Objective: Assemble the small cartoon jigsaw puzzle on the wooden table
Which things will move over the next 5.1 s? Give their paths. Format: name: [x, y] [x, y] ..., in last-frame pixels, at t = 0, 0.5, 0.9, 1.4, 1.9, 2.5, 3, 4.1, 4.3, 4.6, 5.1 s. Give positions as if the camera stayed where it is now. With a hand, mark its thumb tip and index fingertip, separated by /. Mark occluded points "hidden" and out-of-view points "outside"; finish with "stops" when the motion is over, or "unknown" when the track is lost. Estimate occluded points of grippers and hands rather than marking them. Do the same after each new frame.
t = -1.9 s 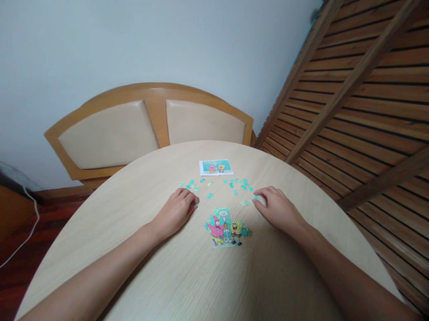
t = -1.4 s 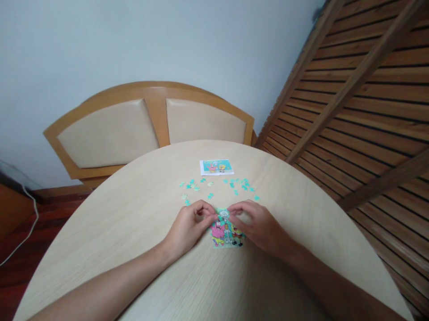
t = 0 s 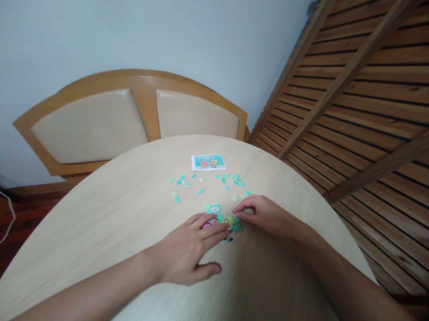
partly assembled cartoon jigsaw puzzle: [221, 223] [221, 223] [220, 222] [221, 222] [221, 223] [210, 220] stops
left hand: [220, 273]/[233, 234] [221, 273]/[235, 233] [222, 273]/[235, 233] [222, 273]/[235, 232] [222, 266]/[234, 233] [211, 231]/[217, 224] [198, 206]/[196, 189] [173, 201]/[175, 199] [174, 197]/[176, 196] [174, 194]/[177, 194] [172, 192]/[175, 192]
right hand: [236, 213]/[231, 217] [234, 214]/[231, 218] [236, 215]/[233, 216] [238, 219]/[235, 217] [235, 210]/[234, 211] [243, 195]/[238, 195] [243, 195]/[239, 187] [245, 197]/[242, 193] [245, 196]/[239, 194] [246, 196]/[240, 194] [250, 196]/[245, 193]

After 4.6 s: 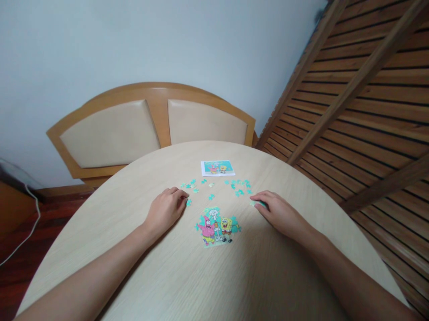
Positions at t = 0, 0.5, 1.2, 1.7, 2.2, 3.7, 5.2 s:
partly assembled cartoon jigsaw puzzle: [217, 226] [217, 226] [217, 226] [217, 226] [219, 229] [225, 234] [228, 233]
pale green puzzle piece: [252, 202] [252, 202] [252, 202] [252, 204] [250, 208] [250, 211] [244, 218]
left hand: [185, 199]/[187, 199] [183, 197]/[185, 197] [188, 204]/[187, 205] [199, 208]/[200, 205] [209, 240]/[219, 225] [205, 232]/[220, 225] [225, 287]/[240, 249]
right hand: [256, 203]/[249, 200] [259, 203]/[255, 200] [268, 204]/[264, 206] [253, 204]/[250, 200] [250, 207]/[252, 210] [252, 213]/[251, 212] [247, 220]/[247, 217]

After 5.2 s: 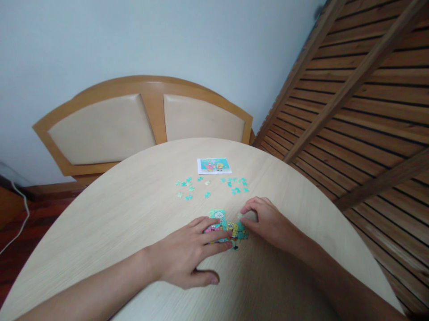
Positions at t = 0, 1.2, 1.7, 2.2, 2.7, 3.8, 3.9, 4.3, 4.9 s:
partly assembled cartoon jigsaw puzzle: [223, 231] [224, 231] [226, 223] stops
pale green puzzle piece: [240, 216] [216, 222] [211, 227] [211, 231] [212, 233] hidden hidden hidden hidden
left hand: [220, 286]/[236, 247] [211, 223]/[215, 227] [209, 226]/[212, 228] [209, 229]/[211, 233] [210, 231]/[209, 235] [210, 236]/[224, 227] stops
right hand: [243, 218]/[243, 215] [218, 244]/[215, 219] [222, 237]/[217, 212] [222, 237]/[217, 212] [222, 237]/[216, 213] [254, 203]/[255, 202] [254, 204]/[254, 202] [254, 207]/[253, 204] [256, 210]/[252, 205]

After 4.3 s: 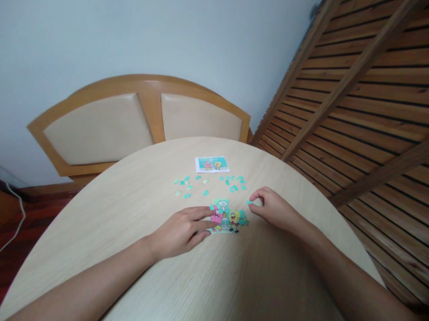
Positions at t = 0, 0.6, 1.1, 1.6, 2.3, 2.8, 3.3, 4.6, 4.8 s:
teal puzzle piece: [249, 202] [251, 204] [240, 204] [236, 204] [234, 206] [236, 206] [232, 204] stops
right hand: [251, 205]/[251, 202] [253, 208]/[250, 203] [240, 204]/[236, 200] [239, 203]/[233, 204] [238, 206]/[233, 207] [240, 205]/[236, 207] [237, 204]/[231, 203] [233, 202]/[232, 203] [233, 202]/[230, 193]

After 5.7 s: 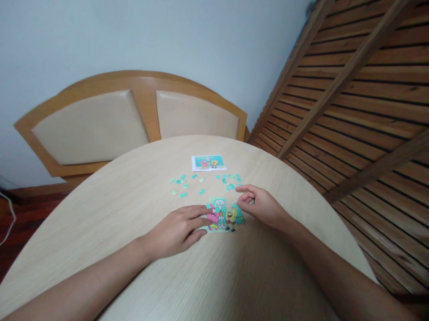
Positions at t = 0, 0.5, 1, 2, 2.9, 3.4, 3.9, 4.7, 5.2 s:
partly assembled cartoon jigsaw puzzle: [222, 216] [222, 216] [222, 216] [222, 215] [221, 226] stops
teal puzzle piece: [238, 202] [241, 205] [243, 207] [214, 228] [207, 210] [209, 216] [233, 202] [227, 208] [227, 210]
left hand: [204, 232]/[218, 223] [204, 231]/[218, 222] [200, 229]/[215, 222] [213, 231]/[216, 229] [204, 210]/[205, 220] [208, 214]/[208, 227] [210, 234]/[219, 220] stops
right hand: [238, 202]/[235, 191] [243, 204]/[238, 196] [247, 211]/[239, 204] [220, 224]/[219, 223] [216, 221]/[213, 210] [214, 221]/[210, 215] [234, 200]/[233, 200] [227, 208]/[226, 209] [226, 209]/[226, 210]

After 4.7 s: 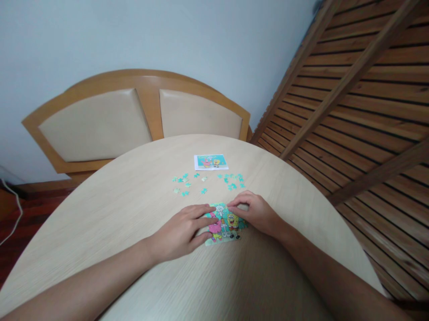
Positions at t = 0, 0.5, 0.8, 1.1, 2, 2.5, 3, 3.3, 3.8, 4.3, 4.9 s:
teal puzzle piece: [204, 191] [204, 191] [204, 191] [204, 191] [204, 191] [204, 191] [204, 191] [204, 191] [203, 195] [202, 200] [199, 202]
left hand: [212, 235]/[222, 222] [212, 235]/[222, 223] [211, 234]/[222, 222] [213, 242]/[222, 222] [210, 246]/[222, 222] [212, 244]/[223, 222] [210, 236]/[217, 218] [206, 214]/[208, 200] [202, 203]/[204, 198] [201, 203]/[201, 205] [198, 202]/[199, 201]
right hand: [229, 208]/[228, 209] [228, 209]/[228, 210] [240, 198]/[238, 198] [252, 199]/[253, 197] [247, 202]/[247, 199] [239, 193]/[235, 184] [241, 178]/[241, 176] [235, 183]/[233, 180] [223, 193]/[221, 191] [216, 199]/[216, 204] [220, 202]/[218, 205]

